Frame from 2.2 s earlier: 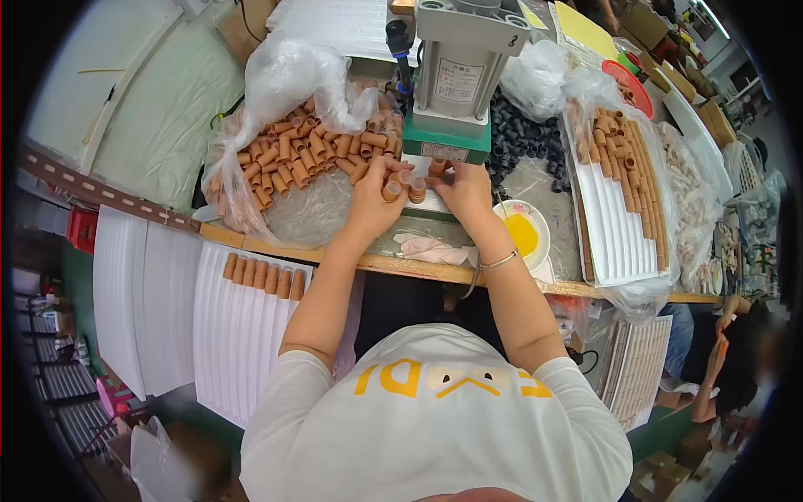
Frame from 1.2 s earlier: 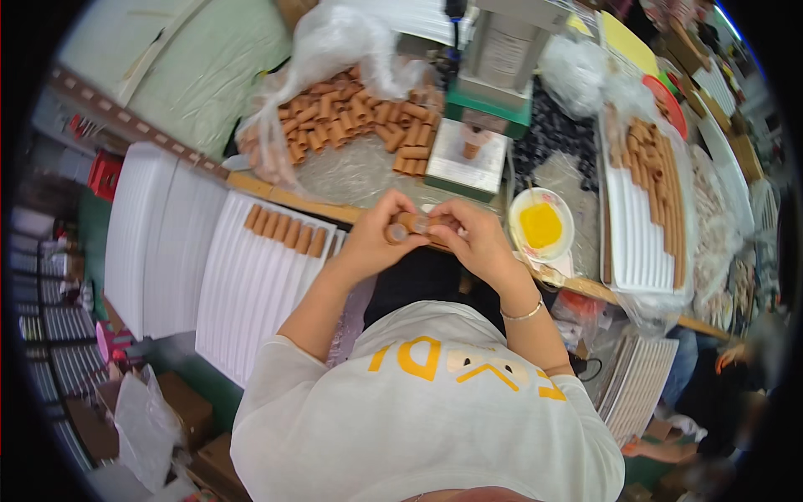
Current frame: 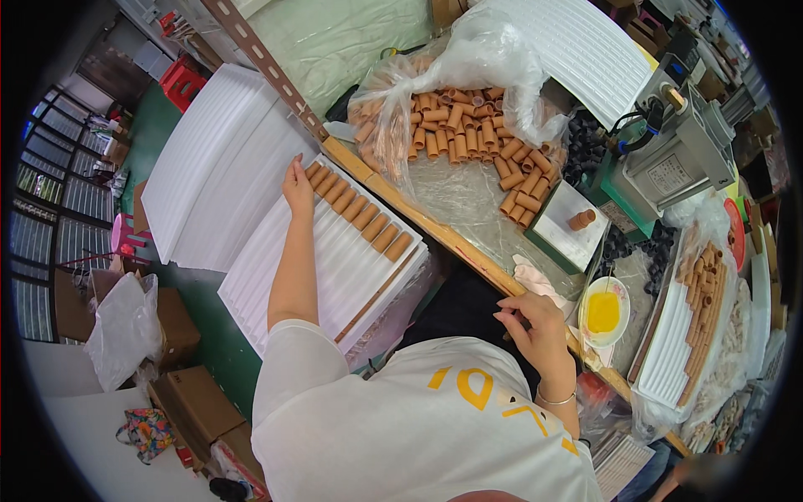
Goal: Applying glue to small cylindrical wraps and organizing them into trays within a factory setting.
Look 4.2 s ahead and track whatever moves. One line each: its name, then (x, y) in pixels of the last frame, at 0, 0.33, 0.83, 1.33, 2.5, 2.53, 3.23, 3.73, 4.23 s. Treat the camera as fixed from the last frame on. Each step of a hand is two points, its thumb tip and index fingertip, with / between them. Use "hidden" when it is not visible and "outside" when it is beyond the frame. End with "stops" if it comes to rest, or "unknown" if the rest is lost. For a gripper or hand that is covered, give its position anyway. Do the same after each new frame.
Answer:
black plastic insert: hidden hidden hidden hidden (658, 300) (659, 312) (635, 327) (635, 323) (601, 300)
left hand: (300, 162)/(304, 158) (283, 171)/(287, 162) (293, 167)/(293, 157) (307, 255)/(282, 238) (452, 102)/(449, 95) (450, 96)/(445, 90) (466, 116)/(447, 98) (474, 134)/(470, 115) (488, 167)/(497, 150)
right hand: (501, 317)/(505, 305) (507, 317)/(512, 309) (509, 319)/(514, 311) (515, 328)/(520, 321) (651, 305)/(658, 297) (652, 310)/(659, 302) (630, 328)/(638, 335) (630, 331)/(634, 330) (598, 313)/(604, 309)

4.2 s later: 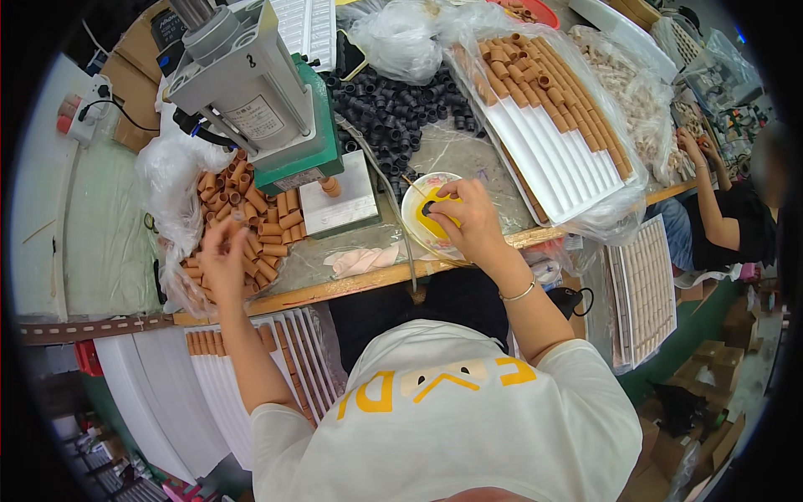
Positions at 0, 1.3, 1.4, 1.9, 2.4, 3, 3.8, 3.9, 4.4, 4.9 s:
brown tube: hidden (368, 227) (364, 225) (355, 220) (353, 228) (294, 196) (366, 241) (348, 237) (274, 236) (260, 258)
black plastic insert: (428, 208) (385, 215) (381, 211) (369, 209) hidden hidden hidden hidden hidden hidden
short brown cap: hidden hidden hidden (549, 84) (384, 220) (340, 183) (378, 233) hidden hidden hidden
black plastic insert: hidden hidden hidden hidden hidden hidden hidden hidden (432, 136) (446, 188)
left hand: (246, 231)/(237, 215) (384, 236)/(375, 217) (382, 234)/(374, 215) (364, 230)/(356, 208) (358, 237)/(354, 222) (310, 202)/(297, 186) (381, 245)/(361, 226) (356, 244)/(342, 231) (271, 235)/(270, 215) (276, 249)/(273, 231)
right hand: (439, 218)/(438, 212) (519, 156)/(529, 147) (539, 118)/(549, 111) (544, 95)/(554, 88) (390, 235)/(380, 208) (341, 195)/(342, 172) (383, 231)/(390, 215) (398, 203)/(403, 185) (433, 142)/(434, 130) (449, 195)/(455, 190)

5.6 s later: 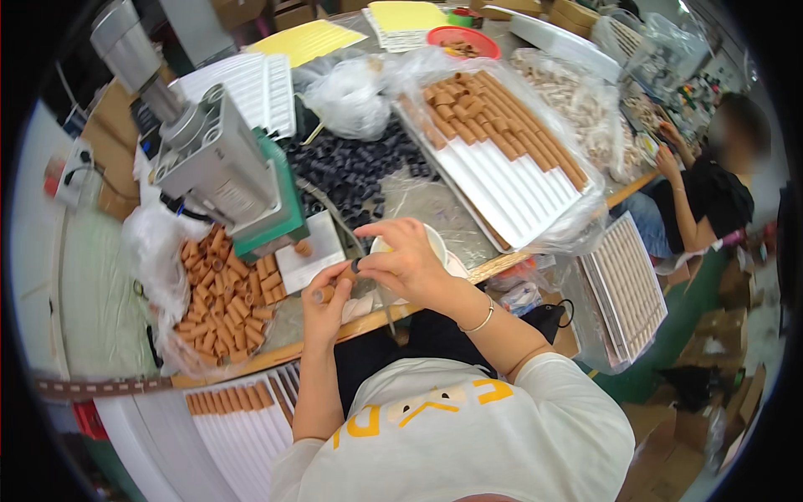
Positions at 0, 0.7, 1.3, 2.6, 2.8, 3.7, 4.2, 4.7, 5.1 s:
brown tube: (322, 295) (299, 300) (284, 293) (332, 318) (348, 322) (300, 307) (267, 318) (237, 328) (339, 305)
brown tube: (344, 274) (319, 277) (279, 274) (348, 304) (353, 302) (298, 287) (261, 302) (227, 316) (334, 291)
black plastic insert: (356, 266) (336, 268) hidden hidden hidden hidden hidden hidden hidden
short brown cap: hidden hidden (356, 263) (357, 297) (357, 297) hidden hidden hidden hidden
brown tube: hidden hidden hidden hidden hidden hidden (201, 288) (245, 299) (358, 284)
black plastic insert: hidden hidden hidden hidden hidden hidden (404, 165) (432, 187) (400, 256)
left hand: (354, 279)/(354, 264) (326, 282)/(322, 272) (307, 277)/(292, 283) (358, 315)/(334, 305) (357, 311)/(337, 308) (313, 294)/(289, 268) (211, 285)/(194, 286) (259, 308)/(240, 306) (361, 296)/(344, 289)
right hand: (371, 273)/(368, 265) (453, 165)/(465, 158) (355, 278)/(350, 260) (359, 307)/(353, 290) (361, 307)/(358, 291) (366, 217)/(365, 199) (408, 176)/(405, 167) (447, 197)/(445, 194) (407, 255)/(406, 250)

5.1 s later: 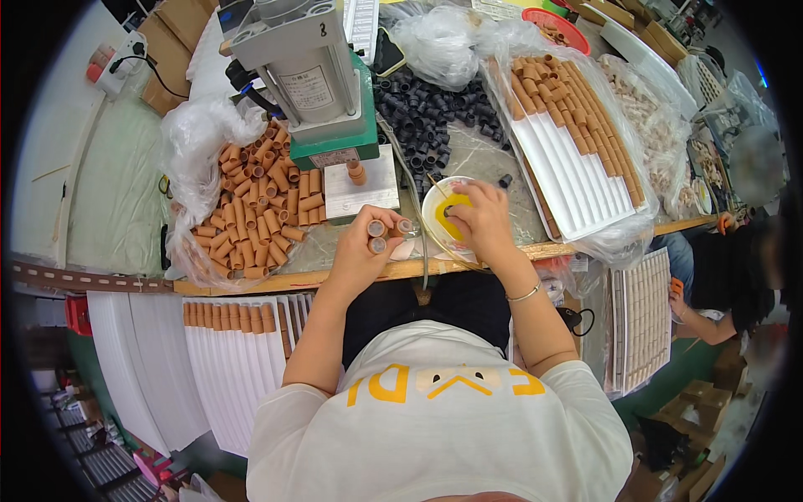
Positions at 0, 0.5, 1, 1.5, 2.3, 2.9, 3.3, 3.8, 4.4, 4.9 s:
brown tube: (376, 245) (387, 235) (371, 233) (353, 238) (372, 230) (342, 184) (314, 238) (326, 293) (275, 328) (249, 347)
brown tube: (375, 228) (386, 218) (369, 217) (350, 222) hidden hidden (311, 221) (318, 276) (259, 359) (261, 348)
brown tube: (403, 228) (411, 213) (396, 211) (374, 213) (377, 217) (353, 173) (338, 223) (333, 270) (271, 355) (274, 348)
black plastic insert: (450, 212) (421, 208) (407, 210) (385, 208) (392, 216) hidden hidden hidden hidden hidden
short brown cap: hidden hidden hidden (551, 112) (408, 213) (376, 170) hidden hidden hidden hidden
left hand: (402, 241)/(387, 229) (412, 230)/(397, 217) (397, 228)/(378, 215) (378, 230)/(360, 219) (363, 234)/(368, 223) (357, 184)/(345, 167) (346, 237)/(329, 219) (342, 280)/(319, 271) (280, 346)/(261, 347) (233, 360)/(230, 348)
right hand: (457, 213)/(458, 208) (429, 222)/(432, 214) (552, 122)/(567, 121) (538, 121)/(554, 115) (413, 229)/(402, 204) (375, 180)/(378, 167) (375, 218)/(374, 182) (374, 261)/(381, 254) (462, 152)/(467, 153) (479, 138)/(480, 130)

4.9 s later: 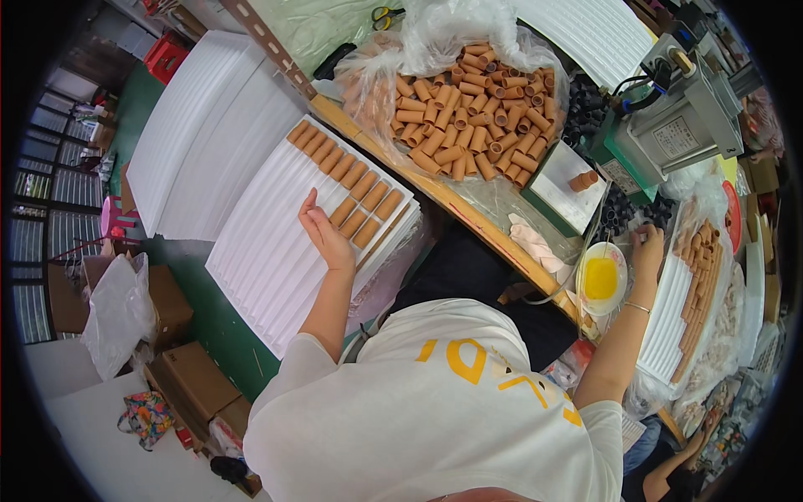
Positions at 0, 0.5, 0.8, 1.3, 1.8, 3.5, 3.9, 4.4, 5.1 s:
brown tube: hidden hidden (438, 112) (545, 221) (581, 242) (577, 249) (582, 226) (572, 233) (555, 231)
black plastic insert: (640, 236) (658, 263) (627, 273) (594, 274) (621, 280) (589, 255) (596, 237) hidden hidden
short brown cap: hidden hidden hidden hidden hidden hidden (684, 302) (584, 244) (565, 228)
left hand: (312, 208)/(316, 194) (429, 140)/(423, 132) (452, 127)/(433, 116) (544, 237)/(555, 220) (581, 253)/(589, 239) (571, 246)/(575, 239) (576, 226)/(577, 214) (565, 235)/(570, 215) (545, 237)/(559, 218)
right hand: (636, 235)/(642, 231) (649, 262)/(655, 261) (628, 277)/(629, 278) (592, 284)/(598, 282) (613, 289)/(621, 287) (656, 287)/(663, 290) (673, 302)/(678, 308) (581, 252)/(590, 237) (572, 234)/(591, 218)

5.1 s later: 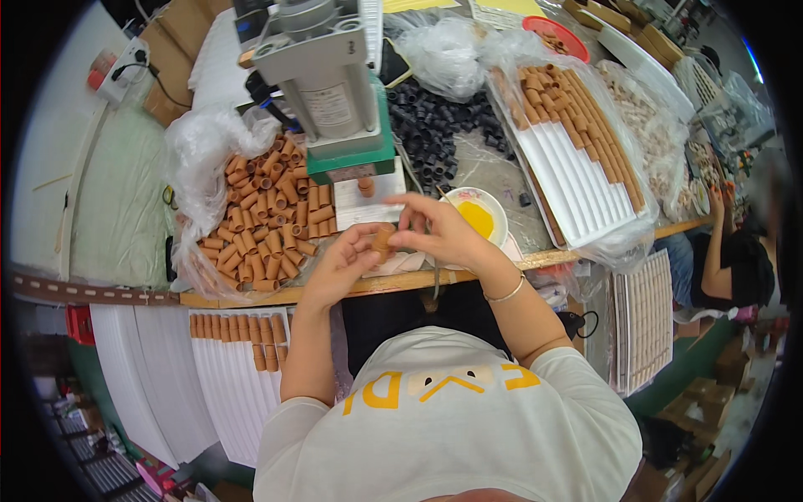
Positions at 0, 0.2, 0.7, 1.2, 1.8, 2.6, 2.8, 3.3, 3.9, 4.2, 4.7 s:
brown tube: (383, 241) (414, 243) (294, 254) (271, 263) (419, 251) (366, 233) (366, 234) (360, 200) (338, 246) (391, 256) hidden
brown tube: hidden hidden hidden (288, 247) (427, 220) (387, 213) (385, 211) (368, 185) (361, 231) (400, 241) hidden
black plastic insert: hidden hidden (490, 143) (483, 184) (455, 222) (409, 218) (410, 213) hidden hidden hidden hidden
short brown cap: hidden hidden hidden hidden hidden (564, 123) (439, 208) (389, 186) hidden hidden hidden
left hand: (378, 254)/(380, 226) (424, 255)/(410, 223) (313, 243)/(299, 238) (298, 255)/(289, 242) (412, 219)/(423, 212) (383, 215)/(377, 202) (385, 215)/(375, 202) (370, 204)/(352, 187) (368, 245)/(364, 213) (410, 258)/(397, 229) (292, 228)/(275, 228)
right hand: (395, 230)/(401, 201) (420, 236)/(426, 225) (487, 148)/(482, 130) (488, 190)/(491, 185) (461, 236)/(465, 226) (553, 136)/(561, 128) (445, 218)/(448, 193) (383, 202)/(393, 179) (383, 219)/(391, 185) (401, 243)/(410, 233) (521, 208)/(527, 190)

